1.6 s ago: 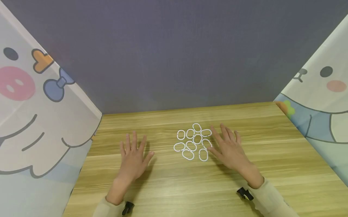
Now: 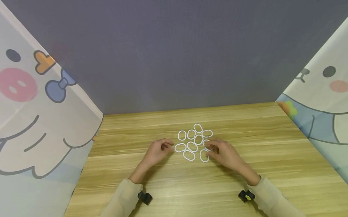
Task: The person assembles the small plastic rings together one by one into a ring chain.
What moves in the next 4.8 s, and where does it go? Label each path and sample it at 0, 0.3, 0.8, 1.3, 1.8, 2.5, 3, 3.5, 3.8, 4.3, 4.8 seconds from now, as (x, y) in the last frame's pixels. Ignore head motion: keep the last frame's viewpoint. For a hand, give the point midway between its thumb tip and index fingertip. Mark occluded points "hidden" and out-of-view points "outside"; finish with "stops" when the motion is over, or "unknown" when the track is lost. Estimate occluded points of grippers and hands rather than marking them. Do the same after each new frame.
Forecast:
white plastic ring: (204, 156) (204, 156) (205, 156) (206, 158) (206, 158) (205, 154) (203, 150) (200, 150) (198, 151) (195, 151) (194, 152)
left hand: (172, 149) (175, 149) (179, 148) (177, 149) (177, 149) (174, 145) (176, 143) (179, 145) (180, 146) (181, 146) (183, 147)
right hand: (207, 152) (207, 153) (206, 154) (206, 154) (206, 154) (206, 151) (205, 148) (202, 148) (199, 148) (197, 149) (197, 150)

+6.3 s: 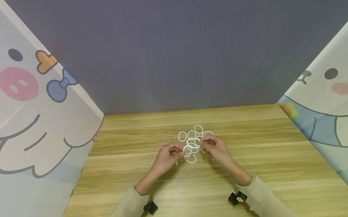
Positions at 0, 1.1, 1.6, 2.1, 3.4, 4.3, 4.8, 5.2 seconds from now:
white plastic ring: (188, 151) (185, 154) (185, 155) (184, 153) (181, 149) stops
white plastic ring: (194, 143) (189, 147) (188, 148) (186, 146) (183, 143) stops
left hand: (184, 155) (182, 150) (182, 151) (179, 150) (177, 146) stops
right hand: (201, 145) (196, 150) (195, 151) (196, 148) (191, 163) (191, 169) stops

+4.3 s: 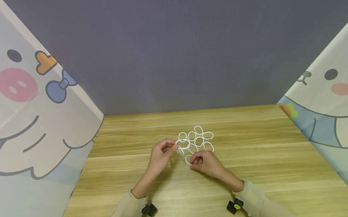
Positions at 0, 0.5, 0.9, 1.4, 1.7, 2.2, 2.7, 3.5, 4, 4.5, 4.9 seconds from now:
white plastic ring: (191, 160) (191, 162) (191, 163) (191, 158) (191, 153) (192, 149) (193, 147) (197, 145) (199, 145) (193, 144) (190, 144)
right hand: (191, 170) (192, 171) (192, 171) (192, 165) (193, 161) (195, 156) (196, 152) (203, 146) (202, 144) (197, 144) (195, 144)

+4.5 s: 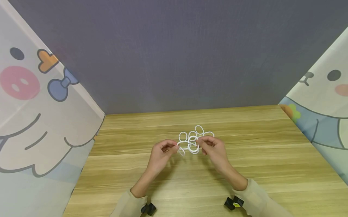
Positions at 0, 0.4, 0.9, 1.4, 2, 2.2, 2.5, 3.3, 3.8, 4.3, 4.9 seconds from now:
white plastic ring: (182, 151) (183, 152) (186, 153) (188, 151) (186, 153) (185, 152) (188, 152) (189, 154) (185, 156) (183, 158) (185, 156)
white plastic ring: (184, 145) (185, 146) (186, 147) (186, 148) (185, 147) (185, 147) (185, 147) (188, 148) (187, 150) (185, 152) (184, 152)
white plastic ring: (194, 144) (191, 143) (190, 144) (191, 145) (191, 145) (191, 142) (194, 139) (191, 142) (189, 144) (188, 146) (186, 146)
left hand: (178, 149) (179, 150) (179, 151) (180, 152) (179, 151) (178, 151) (179, 153) (182, 156) (182, 151) stops
right hand: (198, 144) (195, 144) (195, 145) (194, 146) (195, 148) (196, 146) (199, 145) (195, 148) (193, 150) (191, 153) (191, 155)

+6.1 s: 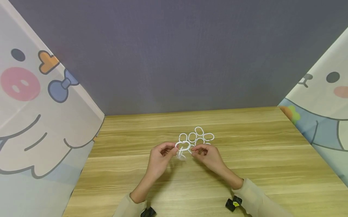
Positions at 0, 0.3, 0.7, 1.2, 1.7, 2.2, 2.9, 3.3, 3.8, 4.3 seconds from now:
white plastic ring: (193, 150) (193, 151) (190, 154) (191, 157) (193, 155) (195, 151) (195, 152) (195, 147) (199, 142) (198, 142)
right hand: (192, 156) (193, 158) (194, 162) (195, 166) (195, 163) (197, 157) (200, 157) (201, 154) (203, 147) (203, 147)

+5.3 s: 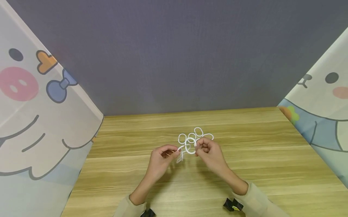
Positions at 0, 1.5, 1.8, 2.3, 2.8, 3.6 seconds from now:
white plastic ring: (179, 159) (186, 157) (186, 161) (195, 158) (187, 158) (183, 161)
white plastic ring: (182, 154) (188, 154) (183, 156) (193, 153) (186, 154) (183, 157)
right hand: (197, 153) (198, 151) (196, 149) (196, 149) (193, 151) (188, 153)

